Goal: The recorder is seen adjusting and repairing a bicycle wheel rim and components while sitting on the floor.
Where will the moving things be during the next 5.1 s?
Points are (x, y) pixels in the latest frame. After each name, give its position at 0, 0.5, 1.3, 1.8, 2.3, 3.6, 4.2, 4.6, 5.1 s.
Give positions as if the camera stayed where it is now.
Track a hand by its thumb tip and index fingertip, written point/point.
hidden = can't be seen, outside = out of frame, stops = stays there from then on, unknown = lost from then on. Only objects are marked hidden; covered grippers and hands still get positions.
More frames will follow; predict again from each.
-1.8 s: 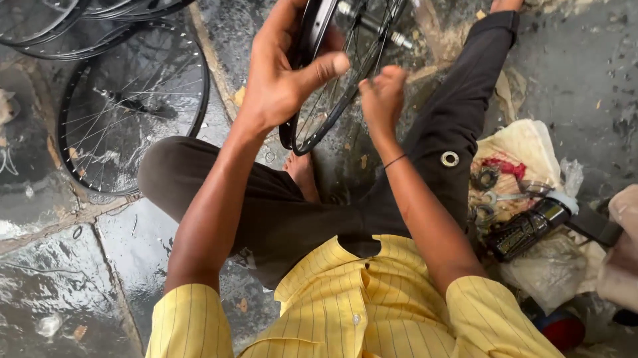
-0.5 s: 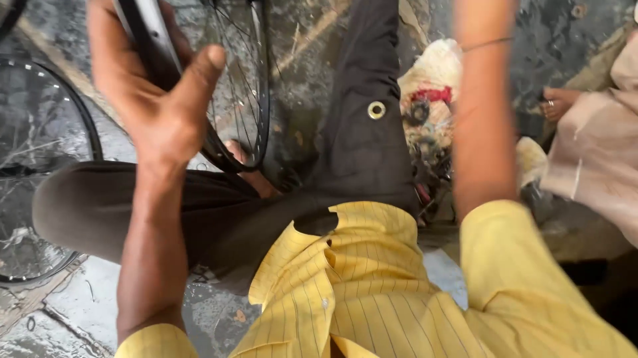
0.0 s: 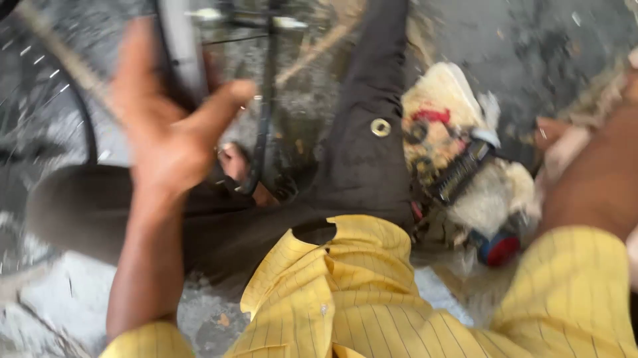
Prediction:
black spoked bicycle wheel: (221, 65) (223, 92) (228, 103) (240, 88) (245, 90) (226, 106) (220, 63) (199, 61) (179, 70)
left hand: (249, 75)/(196, 46) (279, 100)/(224, 27) (276, 115)/(237, 68) (266, 111)/(236, 69) (273, 113)/(245, 80) (275, 108)/(243, 79) (289, 110)/(242, 81) (275, 109)/(231, 85) (266, 107)/(219, 89)

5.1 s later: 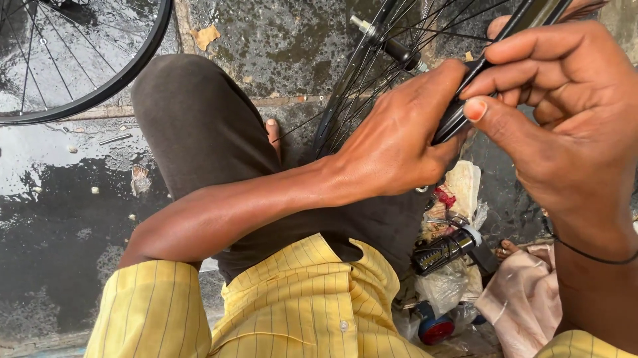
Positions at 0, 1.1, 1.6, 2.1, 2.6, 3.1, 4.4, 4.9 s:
black spoked bicycle wheel: (424, 52) (419, 54) (420, 54) (419, 57) (425, 58) (438, 74) (400, 89) (393, 91)
round metal spoke wrench: (422, 188) (422, 188) (422, 188) (422, 188) (422, 188) (422, 188) (458, 200) (367, 115)
left hand: (469, 128)/(455, 91) (444, 122)/(448, 84) (448, 120)/(448, 88) (453, 125)/(448, 89) (464, 112)/(452, 84) (413, 95)/(418, 63) (357, 84)/(368, 51) (336, 91)/(332, 65)
right hand: (473, 100)/(507, 50) (470, 100)/(480, 100) (465, 108)/(471, 100) (461, 97)/(474, 98) (477, 102)/(495, 92) (430, 90)/(407, 78) (459, 206)/(469, 202) (399, 133)/(436, 108)

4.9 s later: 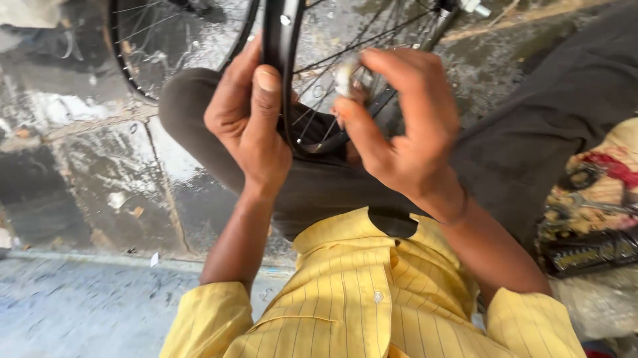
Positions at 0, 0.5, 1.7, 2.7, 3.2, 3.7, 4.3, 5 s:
black spoked bicycle wheel: (344, 50) (341, 52) (330, 61) (337, 52) (367, 45) (380, 50) (400, 63) (393, 64)
round metal spoke wrench: (349, 80) (290, 81) (279, 78) (287, 71) hidden hidden hidden hidden
left hand: (266, 75)/(263, 45) (256, 81)/(250, 51) (245, 78)/(239, 44) (253, 64)/(262, 49) (378, 66)/outside (383, 79)/outside (401, 104)/(387, 28) (412, 115)/(377, 32)
right hand: (348, 103)/(384, 60) (297, 90)/(295, 68) (284, 88)/(280, 48) (284, 79)/(281, 7) outside outside (631, 132)/(637, 124) (593, 126)/(603, 127)

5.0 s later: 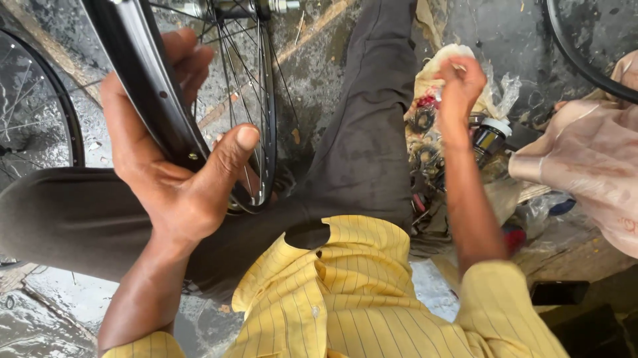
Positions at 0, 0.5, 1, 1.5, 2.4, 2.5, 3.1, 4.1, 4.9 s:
black spoked bicycle wheel: (199, 85) (215, 70) (212, 80) (186, 40) (111, 32) (113, 36) (120, 49) (131, 88) (148, 65)
round metal spoke wrench: hidden hidden hidden hidden (210, 47) (204, 47) (204, 70) (260, 70) (161, 91)
left hand: (248, 124)/(165, 60) (197, 92)/(137, 23) (244, 74)/(173, 13) (251, 108)/(144, 15) (230, 111)/(154, 50) (232, 110)/(158, 50) (244, 107)/(160, 43) (101, 156)/(81, 105) (91, 151)/(72, 120)
right hand: (439, 68)/(445, 66) (444, 81)/(411, 92) (480, 75)/(477, 69) (451, 62)/(452, 61) (149, 63)/outside (150, 67)/outside (159, 76)/(96, 13) (265, 75)/(268, 84) (154, 124)/(162, 97)

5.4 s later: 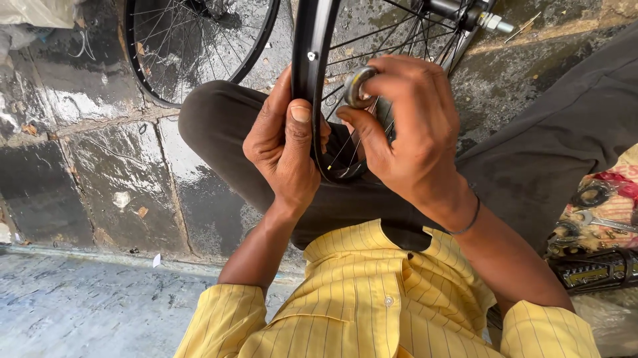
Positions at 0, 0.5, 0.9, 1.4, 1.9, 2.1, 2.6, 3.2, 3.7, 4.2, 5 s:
black spoked bicycle wheel: (377, 55) (384, 58) (382, 56) (381, 59) (389, 60) (388, 56) (376, 61) (366, 79) (393, 48) (389, 43) (390, 59)
round metal spoke wrench: (359, 87) (334, 96) (334, 98) (333, 93) (340, 95) (336, 94) (328, 94) (421, 17) hidden hidden hidden
left hand: (300, 108)/(291, 73) (309, 109)/(305, 77) (304, 109)/(301, 77) (301, 107)/(295, 74) (307, 105)/(296, 72) (303, 103)/(292, 69) (302, 99)/(300, 72) (318, 103)/(282, 25) (379, 49)/(362, 10) (394, 45)/(375, 18) (406, 66)/(401, 6)
right hand: (346, 103)/(368, 88) (353, 113)/(351, 59) (339, 91)/(340, 63) (313, 112)/(332, 82) (327, 99)/(332, 49) (338, 126)/(338, 53) (333, 87)/(329, 69) (409, 48)/(405, 28) (435, 54)/(462, 30) (448, 35)/(444, 38) (464, 10)/(477, 8)

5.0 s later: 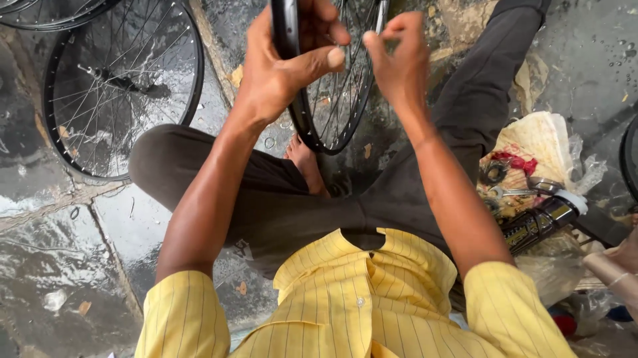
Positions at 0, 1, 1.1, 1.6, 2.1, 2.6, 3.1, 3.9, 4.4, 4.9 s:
black spoked bicycle wheel: (329, 60) (347, 56) (346, 54) (343, 58) (359, 58) (374, 57) (418, 26) (392, 12) (358, 15) (348, 20)
round metal spoke wrench: hidden hidden hidden hidden hidden hidden hidden (580, 65) (499, 10) (474, 19)
small silver spoke nipple: hidden hidden hidden hidden hidden hidden hidden (504, 42) (412, 25) hidden
left hand: (342, 62)/(329, 20) (362, 64)/(358, 24) (364, 57)/(357, 22) (361, 59)/(349, 27) (396, 97)/(392, 39) (391, 76)/(360, 53) (452, 69)/(427, 12) (465, 59)/(435, 44) (452, 43)/(428, 9) (438, 48)/(416, 12)
right hand: (383, 34)/(392, 32) (389, 46)/(384, 42) (371, 62)/(362, 51) (374, 51)/(364, 40) (372, 46)/(372, 19) (558, 145)/(553, 142) (517, 138)/(522, 137) (533, 19)/(560, 3) (427, 23)/outside (404, 31)/outside

